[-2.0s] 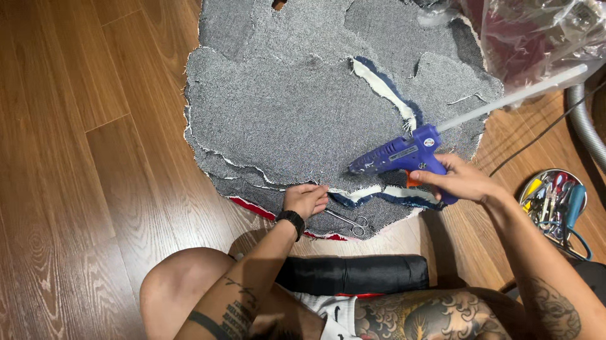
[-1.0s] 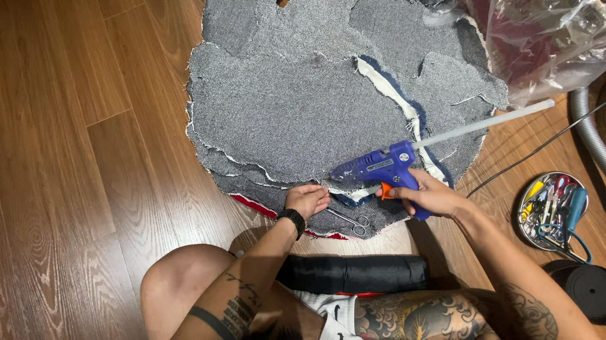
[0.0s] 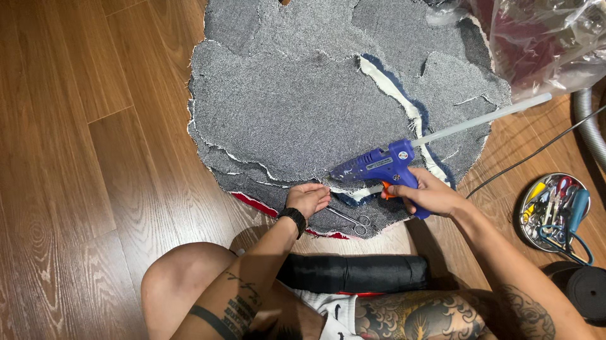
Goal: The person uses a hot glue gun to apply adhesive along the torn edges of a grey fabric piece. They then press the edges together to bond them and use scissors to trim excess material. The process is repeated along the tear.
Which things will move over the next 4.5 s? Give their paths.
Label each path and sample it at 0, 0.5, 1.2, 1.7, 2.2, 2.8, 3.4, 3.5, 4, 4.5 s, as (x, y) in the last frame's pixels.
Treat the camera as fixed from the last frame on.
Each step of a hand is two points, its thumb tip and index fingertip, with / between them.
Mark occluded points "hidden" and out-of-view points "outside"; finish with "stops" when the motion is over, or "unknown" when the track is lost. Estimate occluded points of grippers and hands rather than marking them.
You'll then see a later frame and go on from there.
blue hot glue gun: (386, 165) (386, 167) (388, 169) (390, 170) (395, 173) (396, 175) (400, 176) (401, 177) (404, 178) (407, 179)
left hand: (327, 188)/(323, 187) (327, 189)/(324, 186) (325, 190)/(322, 187) (326, 187)/(322, 186) (325, 186)/(322, 186) (333, 192)/(328, 192) (334, 191)/(332, 192) (340, 191)/(335, 195) (335, 194)/(328, 194) (334, 195)/(326, 193)
right hand: (390, 192)/(386, 189) (390, 194)/(388, 191) (395, 195)/(392, 195) (396, 198)/(392, 197) (400, 200)/(395, 199) (402, 202)/(399, 201) (405, 203)/(404, 201) (406, 203)/(405, 203) (410, 204)/(410, 205) (413, 207)/(412, 207)

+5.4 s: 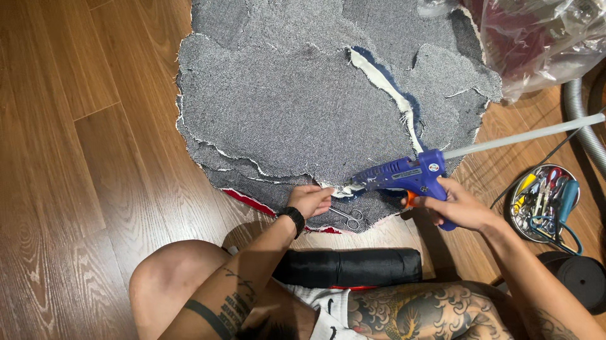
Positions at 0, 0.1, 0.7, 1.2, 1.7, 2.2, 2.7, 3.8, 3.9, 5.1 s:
blue hot glue gun: (413, 176) (414, 175) (412, 184) (411, 189) (408, 189) (409, 187) (401, 184) (395, 179) (395, 179) (384, 173)
left hand: (333, 190)/(323, 190) (340, 193)/(333, 198) (340, 199)/(335, 202) (340, 201)/(337, 203) (338, 204)/(337, 202) (338, 202)/(335, 200) (338, 202)/(335, 199) (328, 192)/(327, 193) stops
right hand: (420, 204)/(415, 198) (421, 206)/(414, 196) (422, 213)/(415, 206) (421, 216)/(420, 214) (416, 214)/(421, 216) (418, 211)/(422, 213) (414, 208)/(416, 209) (401, 204)/(406, 206) (400, 204)/(406, 206) (394, 197)/(398, 200)

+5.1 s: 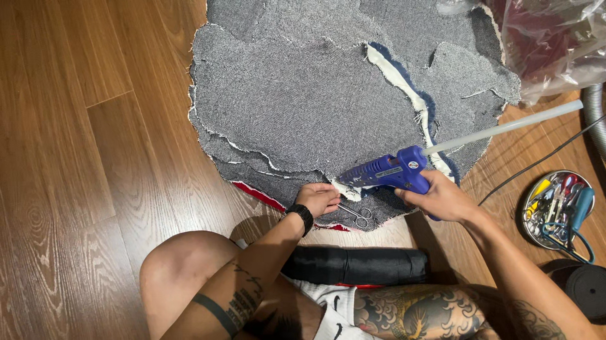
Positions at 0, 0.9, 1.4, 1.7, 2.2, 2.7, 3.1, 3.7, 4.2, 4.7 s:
blue hot glue gun: (396, 172) (390, 169) (388, 165) (395, 161) (399, 157) (392, 160) (390, 167) (428, 135) (413, 123) (414, 122)
left hand: (335, 191)/(333, 188) (323, 182)/(323, 178) (321, 181)/(324, 177) (321, 180)/(324, 175) (328, 180)/(330, 177) (321, 177)/(321, 175) (320, 177)/(321, 175) (319, 179)/(323, 175) (329, 181)/(337, 185) (344, 189)/(343, 185)
right hand: (405, 196)/(409, 199) (396, 194)/(402, 197) (391, 187)/(397, 192) (394, 184)/(404, 190) (398, 183)/(402, 183) (390, 185)/(393, 184) (392, 193)/(396, 192) (422, 157)/(430, 151) (412, 141)/(421, 148) (365, 207)/(367, 198)

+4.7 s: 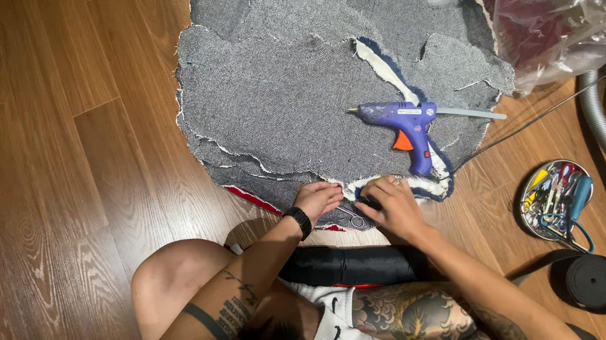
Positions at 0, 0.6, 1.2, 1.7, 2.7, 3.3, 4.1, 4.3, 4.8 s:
left hand: (338, 190)/(338, 185) (338, 199)/(339, 186) (342, 221)/(349, 188) (343, 225)/(350, 187) (335, 225)/(347, 187) (326, 215)/(340, 180) (323, 207)/(341, 173) (325, 208)/(340, 173) (325, 206)/(332, 171)
right hand: (360, 207)/(362, 197) (357, 194)/(359, 194) (361, 193)/(364, 195) (358, 189)/(362, 191) (351, 202)/(353, 190) (346, 205)/(351, 187) (333, 207)/(341, 177) stops

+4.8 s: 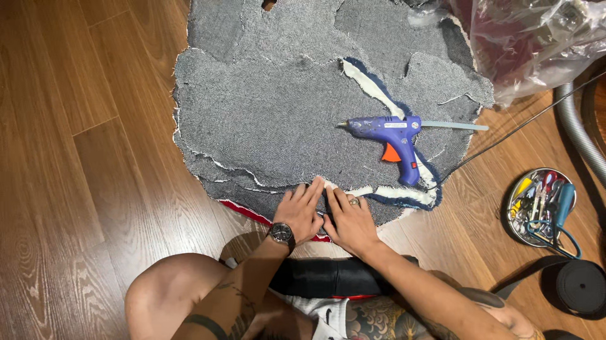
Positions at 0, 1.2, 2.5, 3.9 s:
left hand: (316, 217)/(323, 183) (318, 221)/(326, 185) (324, 230)/(341, 197) (325, 227)/(337, 194)
right hand: (324, 216)/(328, 188) (329, 239)/(329, 212) (336, 235)/(343, 203) (334, 231)/(340, 196)

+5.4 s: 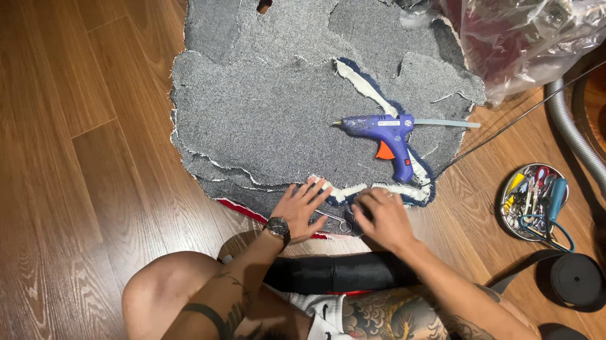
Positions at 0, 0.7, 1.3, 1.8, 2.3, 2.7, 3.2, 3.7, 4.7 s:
blue hot glue gun: (386, 130) (386, 130) (386, 130) (386, 130) (386, 130) (386, 130) (386, 130) (386, 130) (429, 66)
grey fabric piece with white and blue edge: (284, 123) (281, 123) (283, 120) (285, 130) (291, 133) (295, 145) (296, 148) (307, 151) (313, 137)
left hand: (325, 218)/(332, 187) (324, 212)/(323, 180) (265, 176)/(276, 163) (285, 188)/(288, 176) (302, 194)/(295, 187) (328, 204)/(324, 196) (308, 155)/(296, 145) (290, 105)/(281, 94) (357, 211)/(347, 192)
right hand: (352, 211)/(354, 203) (348, 212)/(347, 206) (424, 160)/(426, 151) (439, 137)/(441, 139) (470, 152)/(466, 156) (465, 169)/(466, 164) (463, 150)/(467, 150) (453, 127)/(455, 124) (425, 105)/(440, 122)

